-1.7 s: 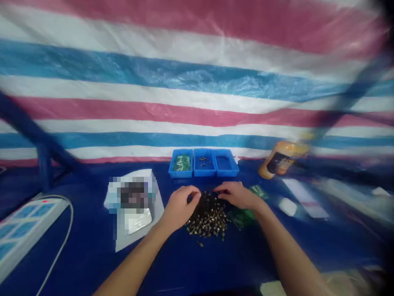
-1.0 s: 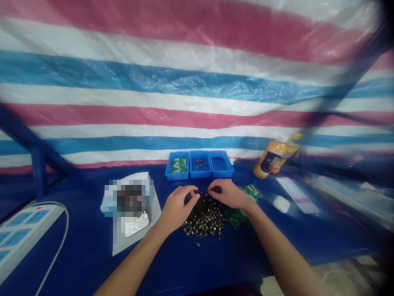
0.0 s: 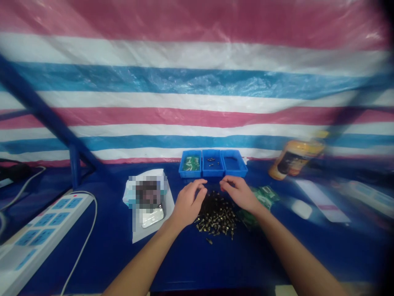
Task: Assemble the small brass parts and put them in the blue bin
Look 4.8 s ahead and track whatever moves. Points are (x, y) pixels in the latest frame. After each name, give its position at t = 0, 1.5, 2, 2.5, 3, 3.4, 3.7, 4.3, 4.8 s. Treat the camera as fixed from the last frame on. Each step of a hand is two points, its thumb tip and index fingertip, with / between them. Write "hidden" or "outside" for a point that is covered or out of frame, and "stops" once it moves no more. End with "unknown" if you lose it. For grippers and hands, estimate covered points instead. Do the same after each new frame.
small brass part: hidden hidden hidden hidden hidden (219, 190) (212, 191) stops
left hand: (204, 189)/(208, 182) (191, 179)/(188, 178) (210, 196)/(211, 200) (207, 193)/(207, 197) (208, 193)/(207, 197) (208, 194)/(208, 197) (211, 195)/(212, 190) (209, 193)/(211, 191) (210, 194)/(212, 195)
right hand: (220, 181)/(222, 190) (228, 193)/(219, 193) (224, 188)/(229, 192) (238, 169)/(240, 168) (223, 193)/(216, 196) (223, 191)/(219, 190) (214, 194)/(212, 193) (213, 191)/(211, 186) (212, 188)/(212, 195)

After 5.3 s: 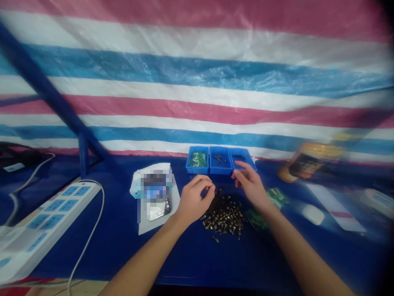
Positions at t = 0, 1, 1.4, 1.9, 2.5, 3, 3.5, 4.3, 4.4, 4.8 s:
small green zip bag: hidden hidden hidden hidden (258, 200) (248, 199) (241, 177) (218, 183) stops
left hand: (212, 186)/(215, 189) (215, 190)/(218, 188) (215, 191)/(219, 189) (216, 193)/(219, 192) (217, 194)/(220, 193) (217, 194)/(220, 193) (218, 193)/(220, 189) (217, 189)/(215, 191) (218, 189)/(215, 191) (218, 188)/(210, 197)
right hand: (235, 171)/(234, 162) (227, 181)/(224, 177) (225, 179)/(231, 192) (238, 172)/(238, 170) (258, 191)/(256, 184) (250, 190)/(248, 189) (246, 173)/(248, 173) (221, 191)/(221, 194) stops

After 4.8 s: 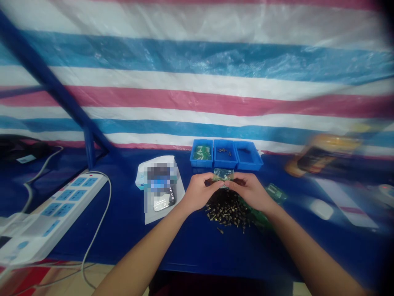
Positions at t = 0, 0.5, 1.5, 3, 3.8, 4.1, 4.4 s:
left hand: (223, 181)/(214, 189) (222, 182)/(212, 189) (224, 183)/(222, 188) (222, 181)/(215, 187) (223, 181)/(212, 189) (223, 182)/(212, 189) (223, 181)/(215, 187)

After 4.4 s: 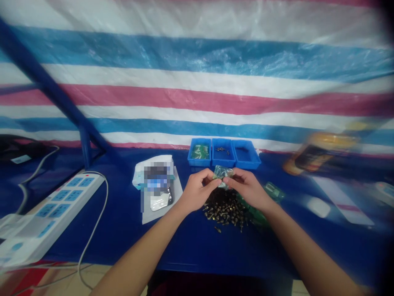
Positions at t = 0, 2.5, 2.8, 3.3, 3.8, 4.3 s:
small green zip bag: (223, 174) (243, 166) (227, 159) (220, 168) (223, 172) (224, 174)
right hand: (225, 180)/(227, 183) (248, 163)/(248, 162) (234, 157)/(236, 157) (224, 174)/(226, 179) (225, 173)/(226, 186) (226, 175)/(229, 191)

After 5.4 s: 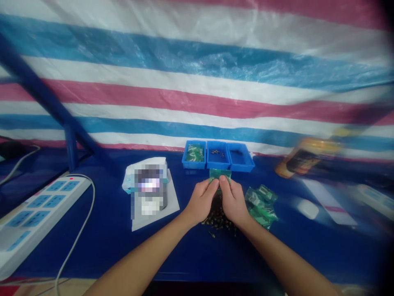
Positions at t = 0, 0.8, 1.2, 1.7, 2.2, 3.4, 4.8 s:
small green zip bag: (220, 175) (213, 170) (213, 171) (213, 164) (193, 152) stops
small green zip bag: (254, 197) (254, 197) (254, 197) (254, 197) (254, 197) (248, 193) (226, 179)
left hand: (218, 180)/(216, 193) (211, 173)/(207, 185) (211, 174)/(206, 187) (202, 174)/(199, 192) (205, 175)/(199, 191) (220, 185)/(209, 196) (223, 183)/(223, 186)
right hand: (221, 178)/(220, 193) (218, 175)/(217, 182) (217, 174)/(219, 184) (218, 164)/(218, 173) (220, 157)/(222, 166) (251, 195)/(242, 187) (228, 184)/(229, 184)

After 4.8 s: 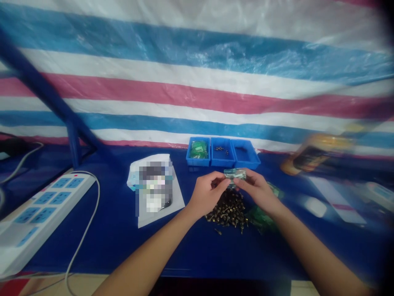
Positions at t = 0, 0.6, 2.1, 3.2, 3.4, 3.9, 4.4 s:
left hand: (229, 180)/(229, 183) (230, 182)/(229, 185) (232, 183)/(224, 194) (232, 184)/(223, 194) (232, 184)/(223, 196) (231, 183)/(223, 197) (232, 183)/(226, 196)
right hand: (235, 181)/(235, 181) (234, 182)/(234, 183) (234, 182)/(242, 194) (234, 184)/(239, 197) (235, 184)/(241, 197) (234, 184)/(240, 198) (237, 179)/(239, 193)

